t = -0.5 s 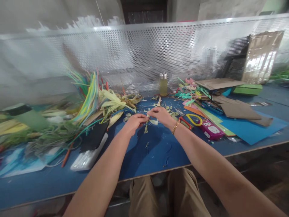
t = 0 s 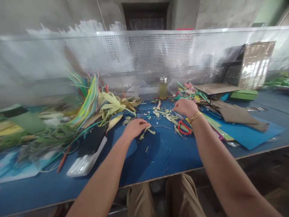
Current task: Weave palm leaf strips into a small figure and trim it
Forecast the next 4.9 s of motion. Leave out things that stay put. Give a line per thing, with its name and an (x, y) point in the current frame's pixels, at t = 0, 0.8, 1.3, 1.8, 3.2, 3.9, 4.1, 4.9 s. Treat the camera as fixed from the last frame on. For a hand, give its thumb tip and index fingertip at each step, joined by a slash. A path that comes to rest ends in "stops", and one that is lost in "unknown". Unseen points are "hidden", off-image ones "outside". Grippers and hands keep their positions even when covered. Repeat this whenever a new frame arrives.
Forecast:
pale green palm leaf strip: hidden (169, 107) (154, 115) (152, 114) (150, 118) stops
left hand: (150, 125)/(148, 127) (149, 119)/(148, 118) (154, 121)/(152, 121) (148, 118)/(145, 119) (148, 119)/(148, 120) (148, 120)/(148, 120) (148, 120)/(148, 121) (142, 113)/(143, 113)
right hand: (172, 110)/(175, 110) (172, 101)/(174, 98) (160, 107)/(161, 102) (165, 106)/(170, 97) (152, 121)/(151, 118) (153, 117)/(155, 122) (150, 122)/(151, 120) (155, 118)/(156, 121)

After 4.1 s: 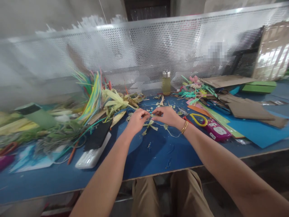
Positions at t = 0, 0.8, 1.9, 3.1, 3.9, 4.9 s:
pale green palm leaf strip: (151, 114) (151, 115) (143, 107) (141, 105) (149, 109) (153, 111)
scissors with red and yellow handles: (193, 120) (193, 120) (193, 120) (193, 107) (164, 124) (160, 108)
left hand: (150, 116)/(150, 117) (144, 109)/(145, 109) (140, 114)/(139, 113) (139, 110)/(139, 109) (147, 113)/(146, 113) (153, 114)/(151, 115)
right hand: (152, 118)/(153, 116) (158, 114)/(159, 117) (175, 103)/(177, 99) (190, 106)/(193, 100) (159, 126)/(161, 123) (155, 114)/(160, 105)

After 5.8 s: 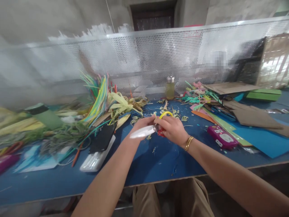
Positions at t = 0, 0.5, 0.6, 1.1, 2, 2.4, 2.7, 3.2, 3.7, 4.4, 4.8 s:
small woven palm leaf figure: (154, 131) (154, 131) (154, 131) (154, 131) (154, 131) (154, 131) (154, 131) (154, 131) (154, 131) (154, 130) (158, 124)
pale green palm leaf strip: (157, 118) (154, 120) (157, 122) (159, 119) (151, 115) (152, 115) (152, 117) (159, 120) (160, 120) (154, 126) (155, 118)
scissors with red and yellow handles: (156, 127) (169, 114) (168, 116) (170, 115) (167, 126) (167, 126) (173, 122) (189, 130) (190, 124) stops
left hand: (156, 118)/(158, 120) (158, 120)/(157, 120) (160, 122)/(159, 124) (158, 122)/(157, 122) (151, 118)/(150, 119) (151, 118)/(150, 119) (154, 118)/(152, 118) (159, 122)/(153, 120) (157, 125)/(153, 123) (154, 133)/(149, 136) (158, 125)/(155, 128)
right hand: (161, 126)/(156, 123) (161, 119)/(165, 111) (160, 119)/(164, 112) (162, 118)/(165, 112) (159, 130)/(161, 130) (160, 130)/(163, 131) (167, 122)/(171, 123) (167, 119)/(170, 121) (163, 119)/(166, 121) (156, 125)/(156, 126) (159, 118)/(159, 119)

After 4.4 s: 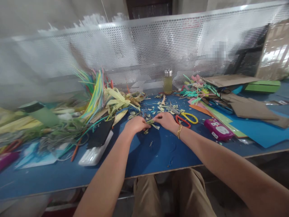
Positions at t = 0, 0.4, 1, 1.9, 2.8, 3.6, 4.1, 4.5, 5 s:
small woven palm leaf figure: (151, 125) (154, 119) (156, 111) (154, 110) (154, 112) (155, 112) (158, 113) (159, 119) (159, 121)
pale green palm leaf strip: (152, 121) (152, 113) hidden hidden hidden hidden hidden hidden hidden
left hand: (151, 128)/(146, 131) (155, 120)/(153, 122) (154, 113)/(153, 113) (153, 111)/(151, 112) (155, 111)/(152, 113) (155, 111)/(152, 114) (149, 106)/(152, 111) (156, 113)/(156, 116) (159, 120)/(157, 122)
right hand: (154, 120)/(154, 121) (156, 112)/(156, 113) (162, 106)/(161, 107) (159, 113)/(155, 114) (157, 110)/(158, 115) (157, 112)/(158, 115) (161, 111)/(164, 114) (160, 116)/(165, 118) (160, 119)/(164, 121)

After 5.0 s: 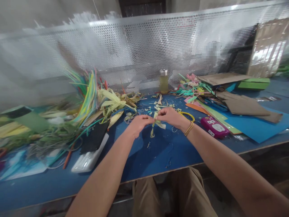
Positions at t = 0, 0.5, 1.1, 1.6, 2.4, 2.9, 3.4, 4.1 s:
small woven palm leaf figure: (155, 121) (156, 121) (141, 111) (138, 111) (119, 103) (125, 103) (122, 102) (148, 116)
piece of thin twine: hidden hidden (161, 122) (156, 122) (159, 136) stops
left hand: (156, 121)/(153, 123) (156, 120)/(154, 121) (139, 109)/(137, 108) (137, 109)/(135, 108) (115, 101)/(114, 102) (122, 102)/(120, 103) (118, 101)/(118, 100) (147, 114)/(145, 114)
right hand: (156, 119)/(161, 121) (154, 117)/(159, 120) (166, 101)/(167, 104) (155, 124)/(156, 123) (157, 120)/(160, 122) (148, 115)/(151, 114) (170, 71)/(173, 73) (154, 111)/(155, 112)

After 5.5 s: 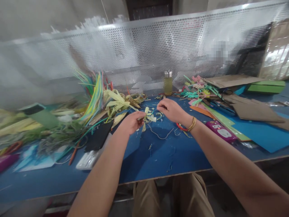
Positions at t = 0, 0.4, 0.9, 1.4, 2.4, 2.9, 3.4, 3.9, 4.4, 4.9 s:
small woven palm leaf figure: (147, 116) (143, 114) (146, 116) (149, 118) (150, 118) (150, 120) (157, 127) (160, 124) (156, 115) (154, 114)
left hand: (147, 115)/(143, 114) (143, 111)/(143, 112) (147, 115)/(144, 115) (150, 116)/(146, 117) (150, 116)/(147, 117) (151, 119)/(149, 121) (159, 126)/(154, 124) (160, 125)/(154, 122) (155, 116)/(154, 113) (153, 112)/(150, 112)
right hand: (158, 108)/(159, 111) (158, 105)/(159, 108) (158, 110)/(158, 113) (155, 111)/(157, 114) (155, 115)/(156, 114) (153, 117)/(153, 119) (156, 121)/(157, 121) (156, 121)/(159, 119) (157, 117)/(159, 118) (159, 115)/(160, 117)

